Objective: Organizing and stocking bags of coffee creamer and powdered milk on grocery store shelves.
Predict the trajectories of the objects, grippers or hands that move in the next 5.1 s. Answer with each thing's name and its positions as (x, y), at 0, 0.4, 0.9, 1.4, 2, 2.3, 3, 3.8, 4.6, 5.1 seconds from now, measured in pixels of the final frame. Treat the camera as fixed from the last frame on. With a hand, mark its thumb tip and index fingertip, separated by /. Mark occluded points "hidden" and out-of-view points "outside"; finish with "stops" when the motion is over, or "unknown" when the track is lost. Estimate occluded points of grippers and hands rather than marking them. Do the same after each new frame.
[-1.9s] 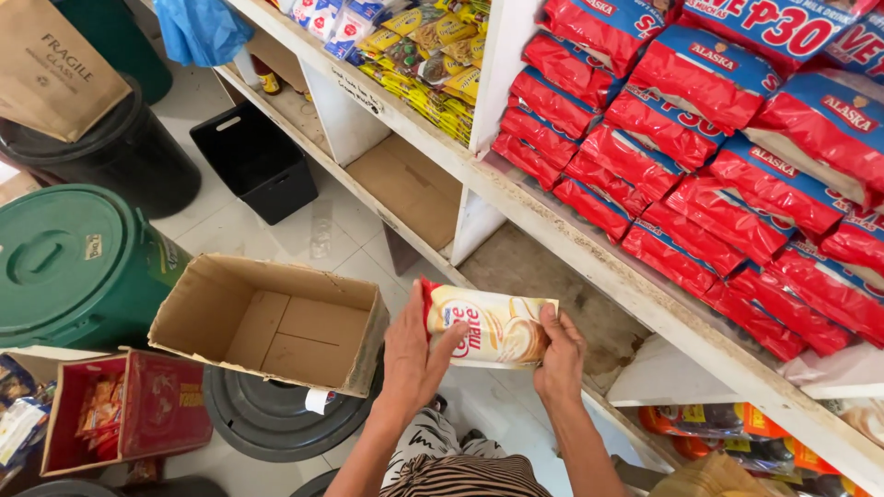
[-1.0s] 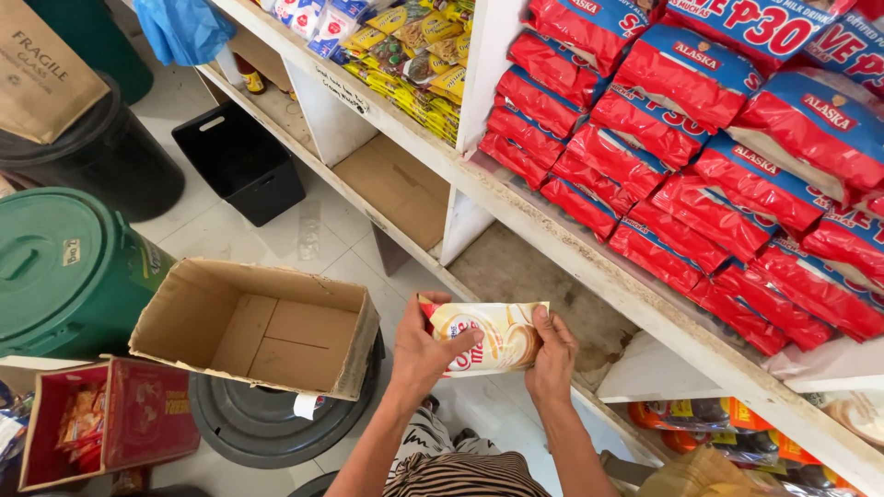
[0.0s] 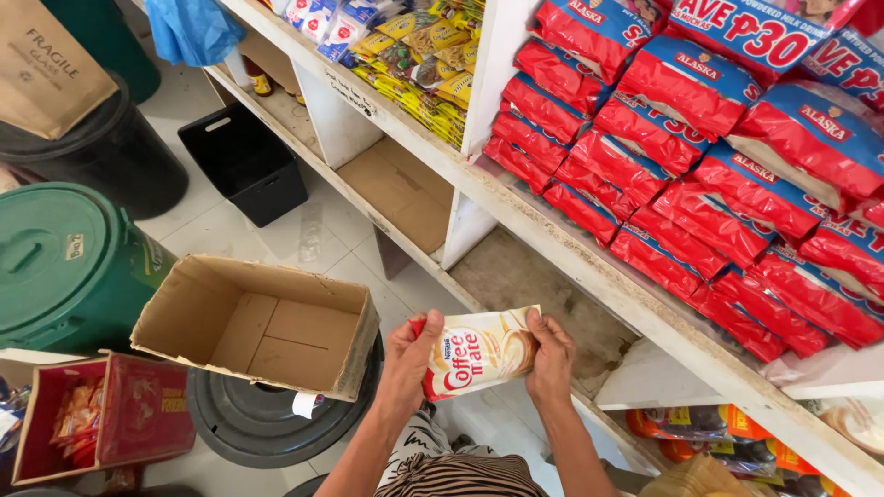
Coffee-mate creamer pouch: (481, 353) (472, 360) (486, 359) (468, 351) (461, 351) (459, 363) (454, 343) (450, 328) (453, 299) (466, 293)
left hand: (433, 315)/(442, 330) (443, 304)/(471, 332) (516, 348)/(486, 356) (477, 387)/(458, 330) (449, 392)/(445, 358) (429, 408)/(429, 367) (385, 329)/(392, 333) (380, 305)/(384, 309) (421, 275)/(420, 269) (446, 275)/(450, 260)
right hand: (537, 312)/(530, 329) (515, 319)/(518, 323) (496, 370)/(490, 348) (497, 342)/(492, 338) (498, 338)/(497, 331) (484, 365)/(486, 341) (479, 326)/(480, 323) (476, 323)/(503, 326) (492, 324)/(492, 314) (475, 325)/(470, 315)

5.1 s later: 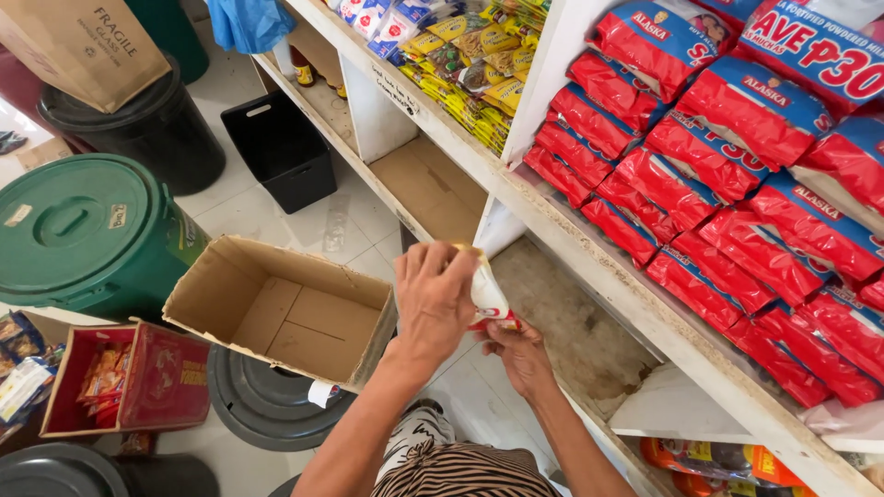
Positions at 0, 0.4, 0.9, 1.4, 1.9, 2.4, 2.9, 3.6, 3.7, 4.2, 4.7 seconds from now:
Coffee-mate creamer pouch: (488, 293) (488, 288) (494, 282) (505, 281) (489, 292) (480, 299) (473, 318) (442, 332) (446, 323) (432, 334) (424, 362)
open empty cardboard box: (280, 311) (280, 311) (280, 311) (280, 311) (280, 311) (280, 311) (280, 311) (280, 311) (280, 311) (309, 328) (336, 320)
left hand: (473, 273)/(478, 258) (460, 250)/(466, 240) (459, 252)/(470, 240) (457, 255)/(470, 241) (461, 268)/(460, 262) (452, 263)/(455, 258) (437, 290)/(437, 263) (376, 346)/(382, 356) (343, 344)/(315, 341) (315, 393)/(288, 371) (254, 350)/(263, 349)
right hand: (492, 326)/(487, 316) (496, 320)/(488, 312) (506, 309)/(493, 297) (523, 303)/(515, 292) (510, 312)/(498, 317) (510, 314)/(500, 312) (507, 326)/(498, 321) (475, 328)/(475, 333) (478, 325)/(479, 333) (459, 333)/(464, 329) (446, 352)/(447, 348)

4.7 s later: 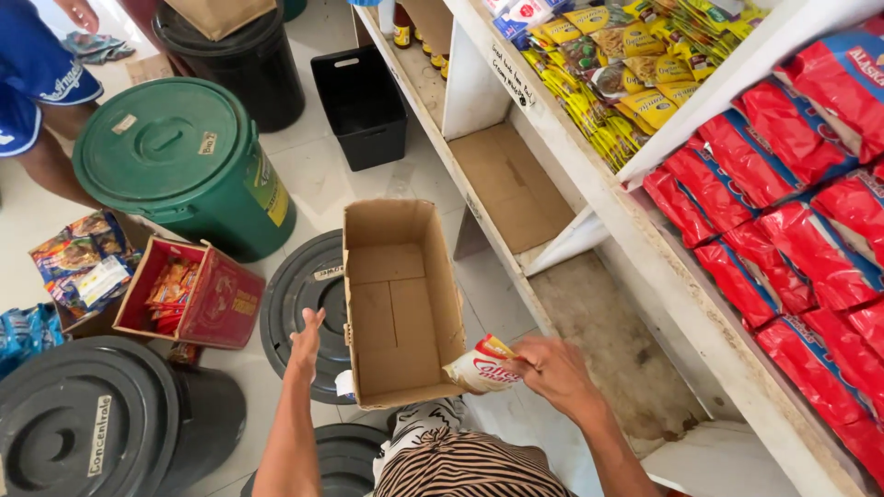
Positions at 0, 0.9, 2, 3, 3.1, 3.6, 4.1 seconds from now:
Coffee-mate creamer pouch: (483, 367) (470, 361) (523, 320) (550, 231) (551, 222) stops
open empty cardboard box: (401, 304) (401, 304) (407, 255) (475, 185) (483, 188) (459, 176) (464, 170)
left hand: (309, 309)/(315, 307) (327, 310)/(324, 323) (363, 281)/(358, 259) (436, 146)/(445, 129) (457, 139)/(462, 124) (426, 155)/(418, 113) (468, 200)/(441, 180)
right hand: (508, 363)/(509, 358) (493, 355)/(497, 352) (547, 322)/(548, 322) (578, 240)/(578, 241) (577, 232)/(580, 234) (574, 223)/(579, 225) (578, 223)/(576, 222)

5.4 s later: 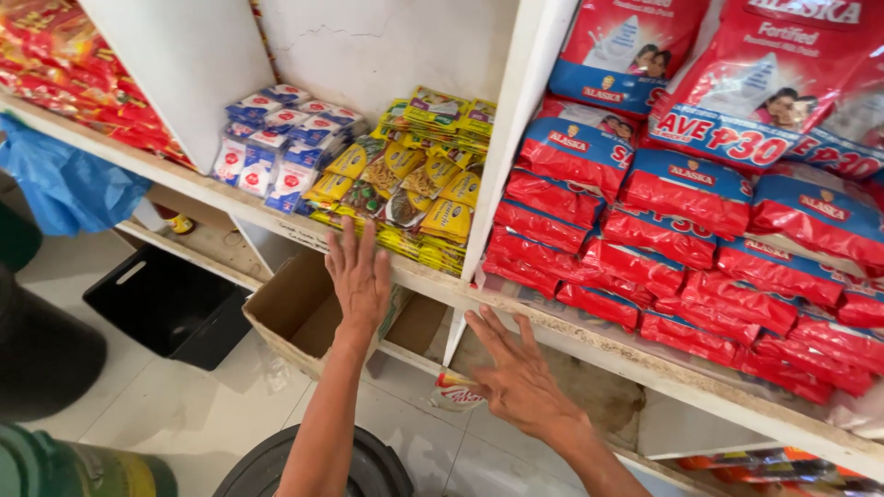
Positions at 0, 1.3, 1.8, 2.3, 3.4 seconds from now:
Coffee-mate creamer pouch: (457, 392) (580, 476) (601, 477) (576, 483) (597, 480)
left hand: (385, 255)/(363, 222) (390, 332)/(388, 327) (443, 391)/(406, 364) outside (574, 476)/(575, 455)
right hand: (485, 388)/(485, 392) (612, 473)/(609, 469) (628, 473)/(623, 465) (607, 473)/(601, 474) (657, 491)/(657, 483)

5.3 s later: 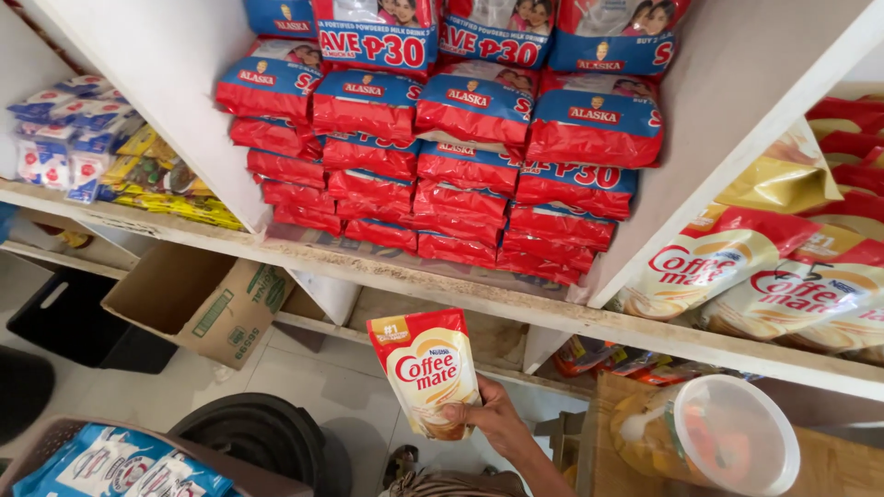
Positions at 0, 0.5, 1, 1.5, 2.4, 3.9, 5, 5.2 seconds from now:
Coffee-mate creamer pouch: (427, 374) (395, 391) (427, 386) (499, 320) (570, 333) (503, 370) (539, 391) (531, 390)
right hand: (446, 413)/(438, 383) (423, 424)/(411, 396) (454, 431)/(442, 396) (531, 395)/(535, 357) (626, 401)/(635, 378) (549, 393)/(578, 416) (595, 412)/(602, 428) (595, 414)/(602, 426)

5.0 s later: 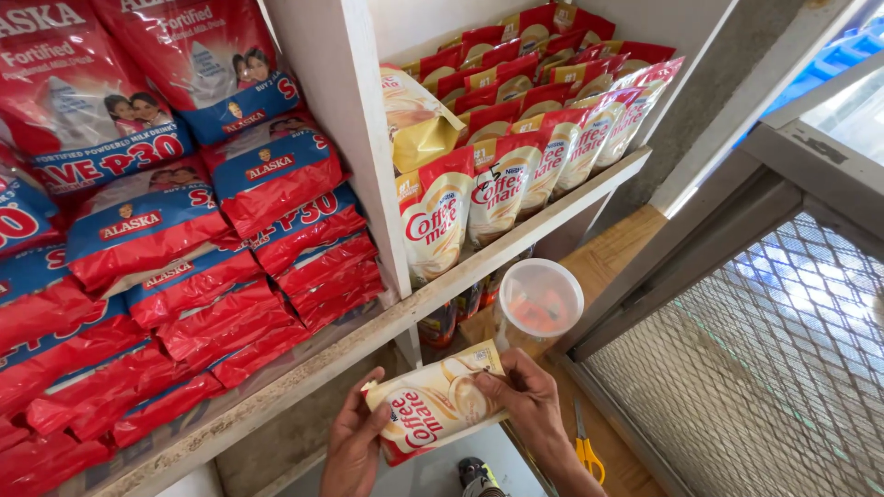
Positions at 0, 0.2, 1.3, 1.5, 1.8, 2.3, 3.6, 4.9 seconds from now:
Coffee-mate creamer pouch: (437, 403) (432, 408) (471, 366) (503, 360) (495, 351) (485, 351) (467, 403) (480, 355)
left hand: (385, 405)/(381, 375) (381, 403)/(377, 376) (458, 372)/(449, 347) (486, 372)/(490, 358) (476, 360)/(486, 340) (485, 407)/(466, 361) (416, 424)/(417, 418) (430, 336)/(428, 334)
right hand: (479, 380)/(493, 385) (479, 380)/(490, 384) (489, 401)/(472, 369) (489, 405)/(471, 370) (483, 411)/(461, 377) (486, 398)/(475, 365) (501, 392)/(492, 385) (518, 373)/(505, 365)

